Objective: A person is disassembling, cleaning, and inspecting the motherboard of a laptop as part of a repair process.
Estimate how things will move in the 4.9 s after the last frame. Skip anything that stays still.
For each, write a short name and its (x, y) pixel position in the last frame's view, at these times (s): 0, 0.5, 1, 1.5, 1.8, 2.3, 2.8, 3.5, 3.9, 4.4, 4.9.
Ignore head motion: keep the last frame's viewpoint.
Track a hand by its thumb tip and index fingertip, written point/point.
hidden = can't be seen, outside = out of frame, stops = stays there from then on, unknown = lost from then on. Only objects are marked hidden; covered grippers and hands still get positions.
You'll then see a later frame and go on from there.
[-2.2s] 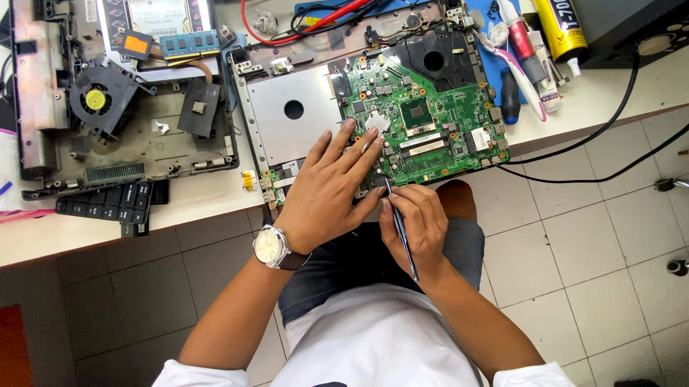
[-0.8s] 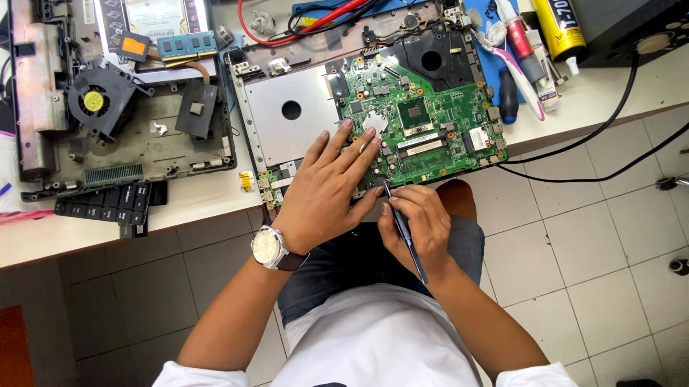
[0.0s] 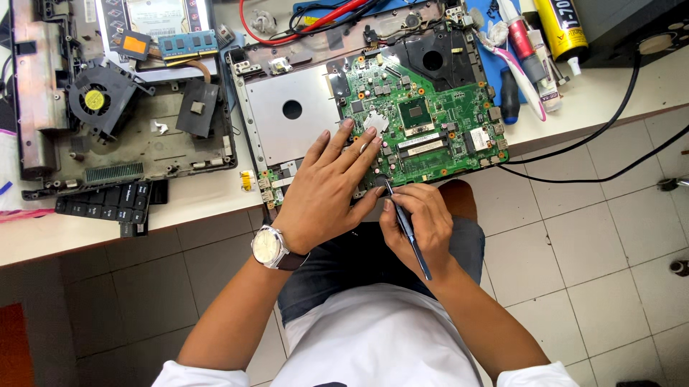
blue metal tweezers: (408, 230) (434, 208) (448, 183) (455, 166) (437, 171) (426, 175) (418, 173) (422, 170) (422, 172) (434, 171) (535, 62)
left hand: (381, 192)/(380, 142) (378, 180)/(386, 157) (365, 169)/(386, 149) (376, 175)/(384, 173) (380, 178)/(379, 181) (380, 189)/(378, 174) (379, 190)/(377, 179) (382, 193)/(386, 180) (383, 194)/(382, 182) (383, 187)/(379, 181) (425, 157)/(421, 144)
right hand: (387, 198)/(392, 199) (400, 197)/(400, 183) (395, 184)/(397, 166) (408, 171)/(403, 159) (395, 175)/(389, 173) (394, 174)/(388, 175) (391, 175)/(387, 180) (390, 189)/(388, 168) (392, 189)/(390, 167) (389, 189)/(391, 165) (476, 77)/(465, 56)

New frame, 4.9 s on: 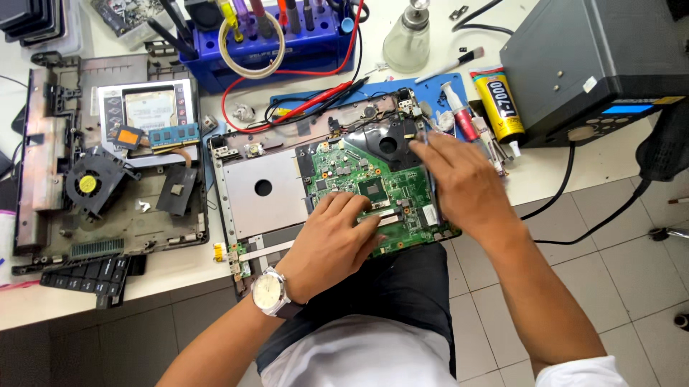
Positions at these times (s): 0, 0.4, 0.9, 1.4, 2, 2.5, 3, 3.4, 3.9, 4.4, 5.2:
blue metal tweezers: (432, 183) (444, 151) (444, 151) hidden hidden hidden hidden hidden hidden hidden hidden
pink and white toothbrush: (457, 145) (456, 138) (455, 129) (461, 134) (418, 211) (389, 239) (407, 220) (404, 205) (407, 197) (398, 221) (395, 216)
left hand: (379, 234)/(375, 221) (416, 218)/(417, 190) (446, 209)/(431, 195) (445, 193)/(447, 174) (359, 258)/(348, 204) (361, 255)/(349, 203) (361, 255)/(349, 204) (363, 255)/(348, 204) (359, 256)/(347, 205) (360, 259)/(340, 198) (360, 258)/(341, 200)
right hand: (423, 163)/(413, 145) (450, 151)/(440, 126) (468, 141)/(464, 129) (445, 143)/(448, 133) (433, 216)/(430, 213) (416, 239)/(404, 240) (434, 213)/(424, 217) (439, 195)/(414, 187) (423, 175)/(417, 182) (410, 212)/(408, 214) (406, 206)/(406, 206)

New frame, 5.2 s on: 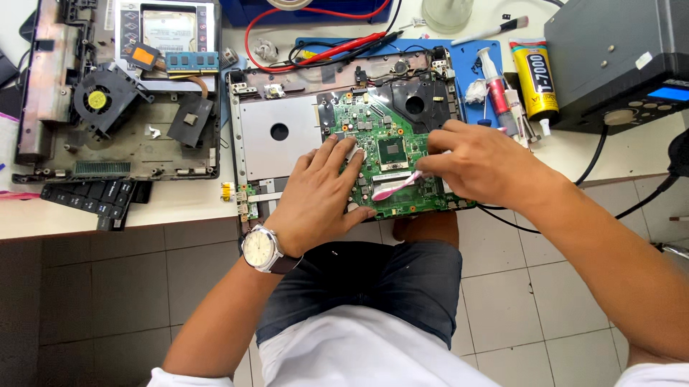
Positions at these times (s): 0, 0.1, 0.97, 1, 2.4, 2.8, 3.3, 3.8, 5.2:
pink and white toothbrush: (413, 178) (426, 175) (448, 170) (451, 170) (429, 159) (423, 168) (437, 171) (447, 167) (431, 182)
left hand: (372, 216)/(361, 154) (371, 216)/(360, 155) (374, 214)/(362, 152) (374, 214)/(363, 152) (372, 215)/(361, 154) (371, 216)/(361, 155) (372, 214)/(362, 154) (374, 213)/(363, 153) (376, 204)/(373, 165)
right hand: (427, 169)/(426, 170) (442, 164)/(440, 170) (466, 163)/(458, 168) (473, 162)/(467, 168) (447, 153)/(443, 154) (437, 160)/(438, 163) (453, 168)/(446, 167) (462, 166)/(458, 157) (446, 182)/(442, 175)

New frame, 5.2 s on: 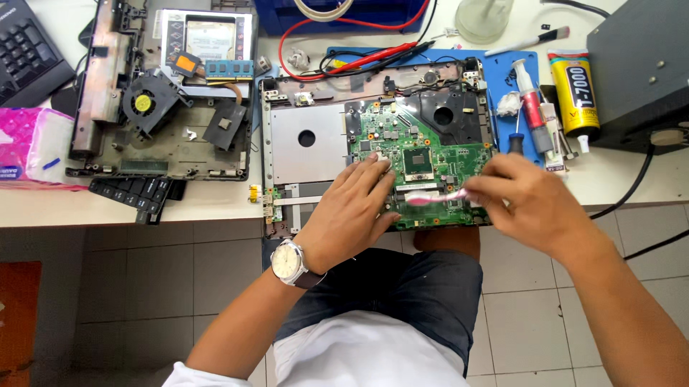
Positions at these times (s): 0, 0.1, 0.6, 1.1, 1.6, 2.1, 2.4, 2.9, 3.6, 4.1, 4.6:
pink and white toothbrush: (454, 196) (453, 193) (459, 178) (463, 177) (477, 185) (475, 186) (493, 149) (509, 153) (564, 131) (541, 130) (501, 119)
left hand: (397, 215)/(395, 175) (397, 213)/(393, 181) (397, 213)/(389, 183) (396, 212)/(386, 187) (395, 213)/(386, 188) (396, 214)/(385, 190) (396, 196)/(384, 194) (422, 201)/(417, 172) (462, 210)/(461, 163) (446, 196)/(439, 174) (438, 188)/(436, 158)
right hand: (471, 196)/(466, 189) (474, 194)/(466, 183) (481, 184)/(480, 170) (483, 178)/(479, 169) (491, 186)/(490, 174) (482, 185)/(483, 174) (506, 160)/(501, 147) (510, 183)/(504, 168) (537, 159)/(544, 147) (518, 157)/(514, 153) (483, 145)/(487, 138)

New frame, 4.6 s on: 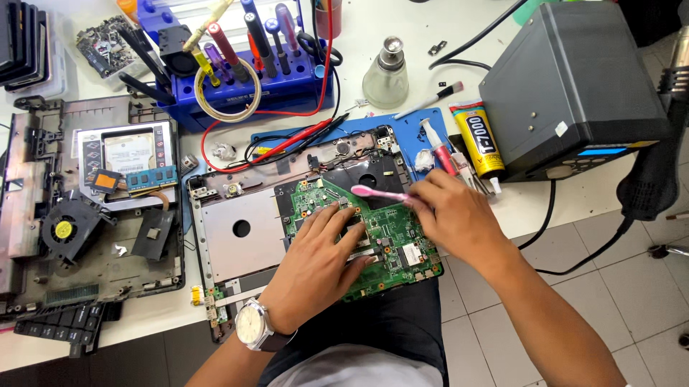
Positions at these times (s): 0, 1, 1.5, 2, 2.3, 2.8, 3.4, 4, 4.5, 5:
pink and white toothbrush: (401, 198) (424, 162) (423, 159) (422, 155) stops
black power jack with cable: (313, 162) (313, 162) (313, 162) (313, 162) (313, 162) (344, 179) (384, 200) (375, 201) stops
left hand: (370, 258)/(364, 227) (337, 258)/(331, 217) (335, 219)/(323, 199) (329, 219)/(321, 190) (320, 213)/(314, 184) (312, 170)/(315, 157) (378, 210)/(378, 196) (331, 179)/(337, 168) (332, 152)/(332, 157) (324, 150)/(333, 159)
right hand: (408, 203)/(410, 195) (428, 175)/(430, 159) (401, 153)/(395, 139) (347, 146)/(343, 150) (346, 146)/(345, 140) (343, 141)/(343, 139) (344, 149)/(334, 142) (351, 144)/(342, 132) (349, 147)/(340, 134) (345, 165)/(339, 144)

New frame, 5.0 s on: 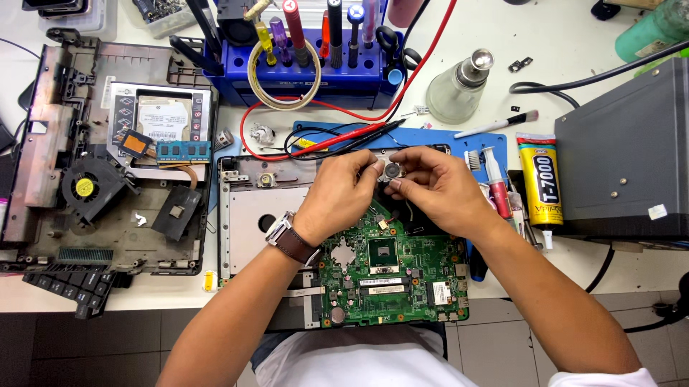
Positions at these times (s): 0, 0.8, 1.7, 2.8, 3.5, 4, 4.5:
left hand: (375, 164)/(382, 175) (376, 155)/(378, 155) (380, 166)/(383, 171) (362, 156)/(373, 160) (377, 192)/(369, 195) (341, 177)/(330, 193) (372, 197)/(362, 159)

